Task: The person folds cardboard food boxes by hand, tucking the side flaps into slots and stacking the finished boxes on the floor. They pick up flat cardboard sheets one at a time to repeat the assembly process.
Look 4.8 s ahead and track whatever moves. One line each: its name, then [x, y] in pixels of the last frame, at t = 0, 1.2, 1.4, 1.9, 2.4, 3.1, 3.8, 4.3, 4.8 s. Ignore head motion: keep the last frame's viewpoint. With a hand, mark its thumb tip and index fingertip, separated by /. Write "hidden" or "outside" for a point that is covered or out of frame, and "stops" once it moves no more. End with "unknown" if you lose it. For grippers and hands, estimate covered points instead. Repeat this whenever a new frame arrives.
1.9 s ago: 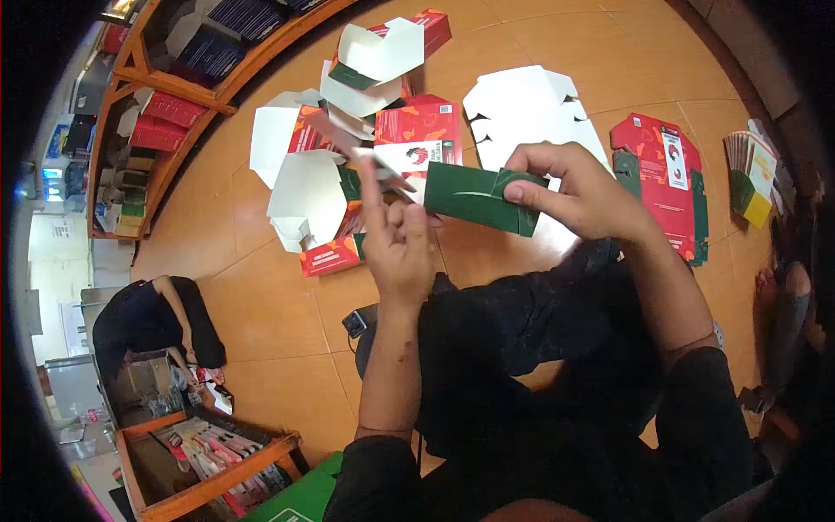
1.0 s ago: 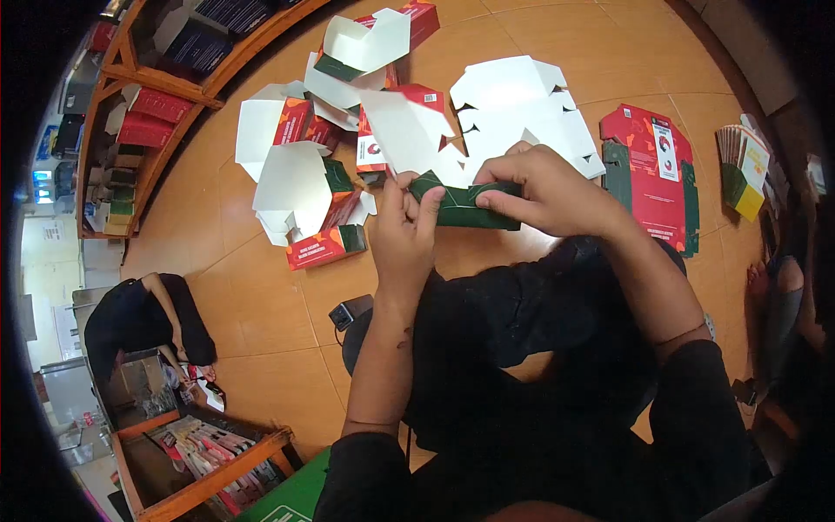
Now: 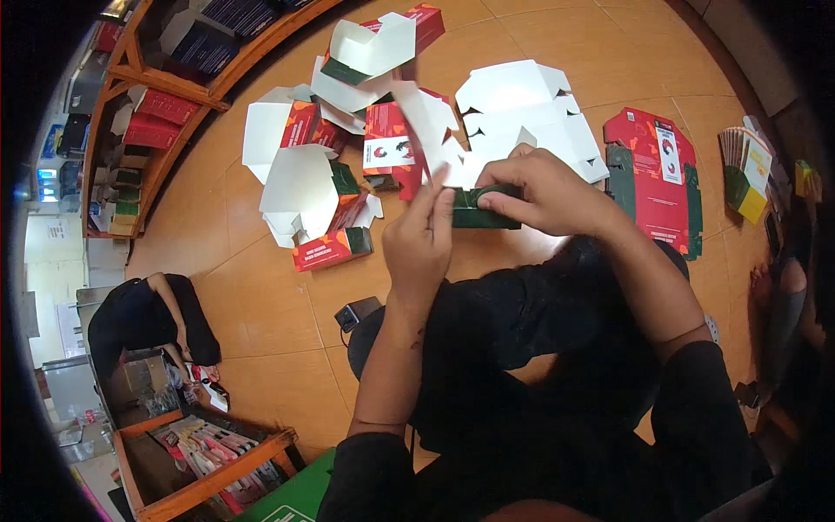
red and green cardboard food box: [465, 193] [510, 227] [504, 218] [495, 222] [487, 238] [484, 247] [486, 237] [494, 243] [457, 190]
left hand: [448, 192]/[447, 175] [505, 243]/[482, 175] [475, 231]/[462, 212] [447, 218]/[447, 212] [469, 223]/[448, 211] [475, 237]/[465, 231] [471, 227]/[461, 228] [482, 231]/[471, 242] [431, 205]/[424, 219]
right hand: [487, 205]/[488, 195] [505, 231]/[513, 216] [512, 222]/[502, 230] [506, 198]/[516, 205] [495, 235]/[500, 233] [493, 247]/[501, 239] [495, 231]/[500, 224] [497, 225]/[484, 211] [494, 163]/[489, 137]

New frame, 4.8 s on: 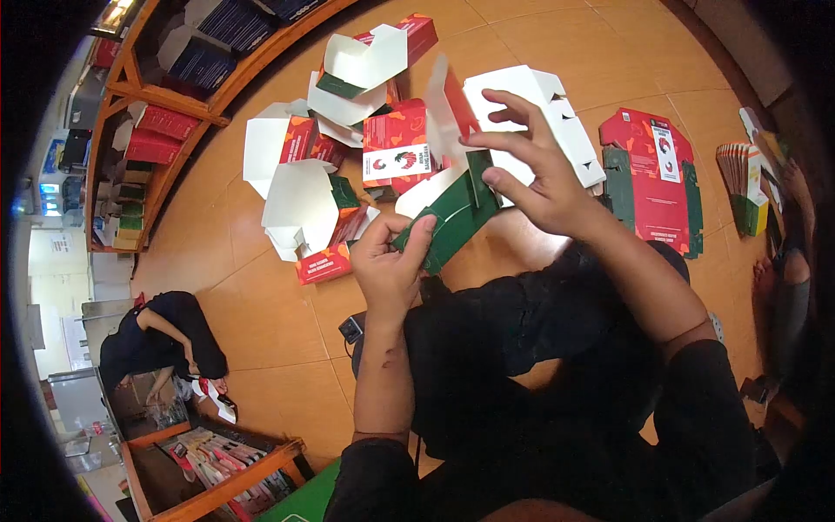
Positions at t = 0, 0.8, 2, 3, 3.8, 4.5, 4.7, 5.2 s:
red and green cardboard food box: [450, 202] [440, 172] [436, 190] [375, 126] stops
red and green cardboard food box: [535, 120] [535, 120] [535, 120] [535, 120] [515, 149] [535, 181] [536, 175] [648, 62]
red and green cardboard food box: hidden hidden hidden hidden hidden hidden [533, 228] [550, 164]
left hand: [425, 218]/[419, 232] [461, 221]/[456, 218] [391, 195]/[404, 185] [355, 216]/[351, 201] [474, 195]/[494, 198] [468, 199]/[501, 185] [501, 223]/[505, 209] [509, 212]/[506, 180]
right hand: [485, 175]/[479, 149] [473, 185]/[463, 169] [492, 175]/[484, 152] [507, 212]/[497, 187] [516, 193]/[517, 193] [513, 202]/[512, 198] [532, 167]/[535, 165] [723, 93]/[717, 85]

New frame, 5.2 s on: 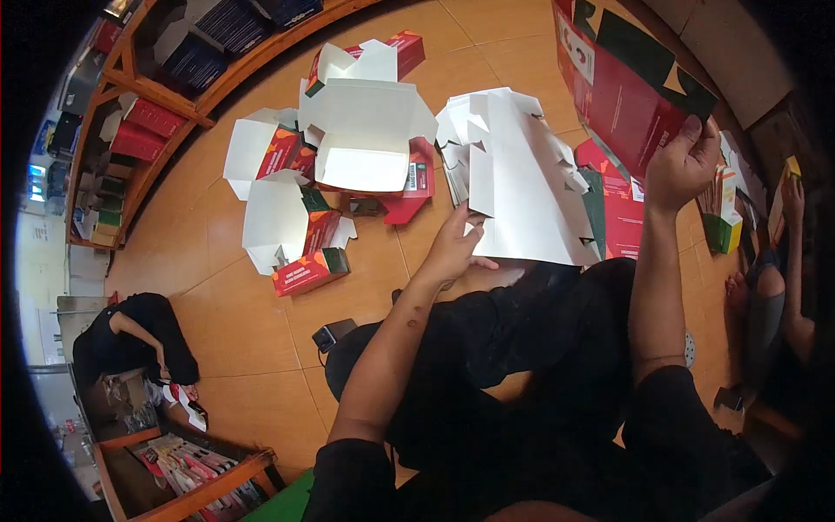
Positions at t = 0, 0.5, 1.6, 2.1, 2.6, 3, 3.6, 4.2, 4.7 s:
red and green cardboard food box: [624, 89] [606, 85] [457, 224] [433, 236] [451, 236] [414, 193] [428, 219] [436, 218] [442, 223]
red and green cardboard food box: [524, 183] [530, 162] [520, 145] stops
left hand: [483, 228]/[481, 198] [475, 212]/[452, 187] [429, 236]/[429, 243] [425, 229]/[429, 239] [400, 213]/[402, 194] [392, 203]/[377, 176] [419, 211]/[406, 208] [425, 217]/[415, 211] [427, 222]/[413, 212]
right hand: [694, 117]/[689, 110] [679, 121]/[675, 111] [471, 188]/[485, 186] [457, 204]/[460, 194] [463, 220]/[467, 213] [471, 178]/[467, 181] [457, 210]/[460, 206] [458, 216]/[462, 208] [462, 215]/[470, 219]

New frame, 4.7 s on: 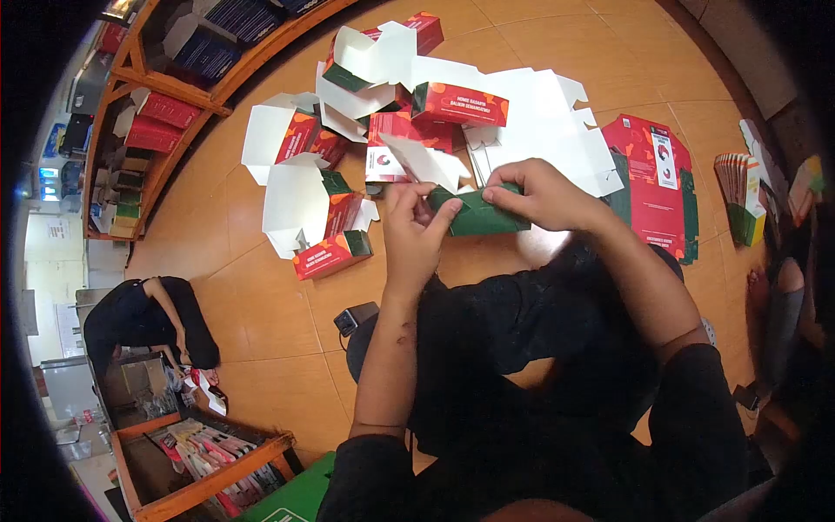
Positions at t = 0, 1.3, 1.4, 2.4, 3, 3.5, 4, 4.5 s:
red and green cardboard food box: [461, 99] [461, 99] [461, 99] [360, 92] [302, 158] stops
red and green cardboard food box: [470, 202] [474, 218] [476, 217] [472, 240] [430, 150] [480, 246] [480, 254] [470, 250]
left hand: [451, 203]/[436, 193] [469, 206]/[469, 196] [483, 212]/[470, 186] [475, 266]/[445, 209] [385, 203]/[362, 172] [474, 235]/[455, 190] [463, 236]/[459, 236] [454, 230]/[437, 216]
right hand: [487, 196]/[495, 200] [485, 210]/[488, 205] [487, 201]/[489, 196] [382, 122]/[377, 99] [522, 139]/[503, 117] [489, 247]/[492, 233] [494, 250]/[511, 255] [476, 237]/[490, 242]

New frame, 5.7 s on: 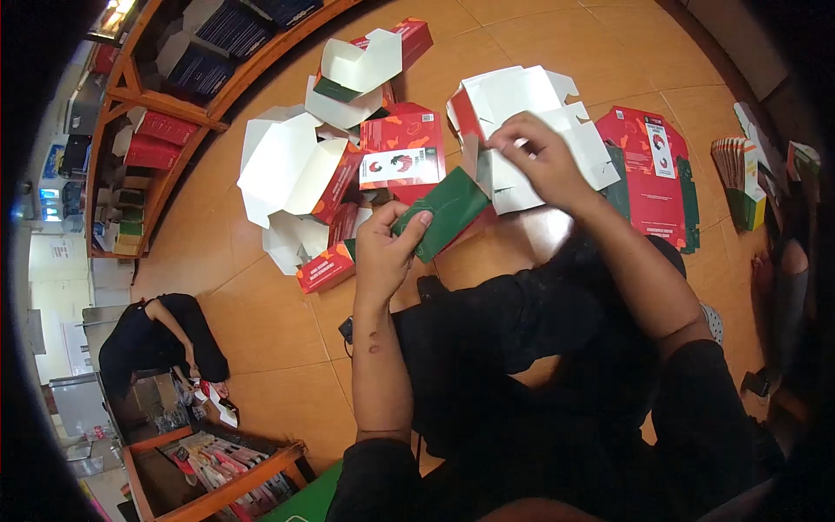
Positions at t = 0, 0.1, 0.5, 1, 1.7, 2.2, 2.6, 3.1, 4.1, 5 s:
red and green cardboard food box: [454, 206] [446, 203] [456, 204] [462, 211] [439, 158] [465, 205] [441, 179] [290, 127] [295, 154] [295, 154]
red and green cardboard food box: [541, 124] [541, 124] [541, 124] [541, 124] [541, 124] [541, 124] [541, 124] [541, 124] [510, 148] [479, 223]
left hand: [431, 215]/[426, 227] [426, 211]/[424, 219] [428, 209]/[426, 211] [444, 218]/[441, 220] [476, 226]/[472, 200] [394, 199]/[403, 193] [382, 192]/[392, 185] [410, 284]/[347, 277] [392, 198]/[361, 183] [460, 216]/[467, 220]
right hand: [498, 146]/[491, 140] [485, 162]/[471, 148] [481, 162]/[487, 156] [467, 189]/[482, 170] [483, 170]/[482, 148] [502, 138]/[490, 144] [499, 183]/[497, 162] [374, 57]/[378, 63] [500, 127]/[499, 125] [477, 203]/[474, 196]

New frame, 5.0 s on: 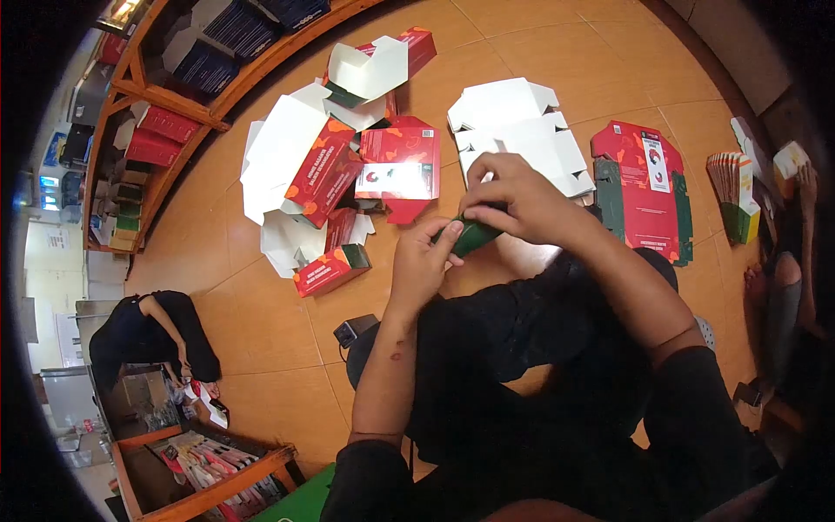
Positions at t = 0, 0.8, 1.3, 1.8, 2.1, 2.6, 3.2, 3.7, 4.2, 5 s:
red and green cardboard food box: [478, 232] [409, 199] [421, 214] [438, 222] [458, 191] [490, 241] [485, 244] [481, 248] [476, 249] [439, 184]
left hand: [458, 224]/[465, 229] [379, 205]/[351, 174] [422, 209]/[410, 201] [444, 217]/[441, 215] [372, 198]/[377, 192] [421, 230]/[418, 222] [451, 250]/[450, 242] [460, 240]/[453, 236] [472, 249]/[465, 246] [424, 226]/[411, 253]
right hand: [476, 212]/[473, 206] [479, 188]/[480, 189] [470, 207]/[480, 207] [468, 221]/[472, 212] [527, 219]/[530, 211] [500, 257]/[472, 246] [490, 234]/[504, 245] [485, 232]/[499, 247] [484, 245]/[489, 246] [479, 188]/[478, 167]

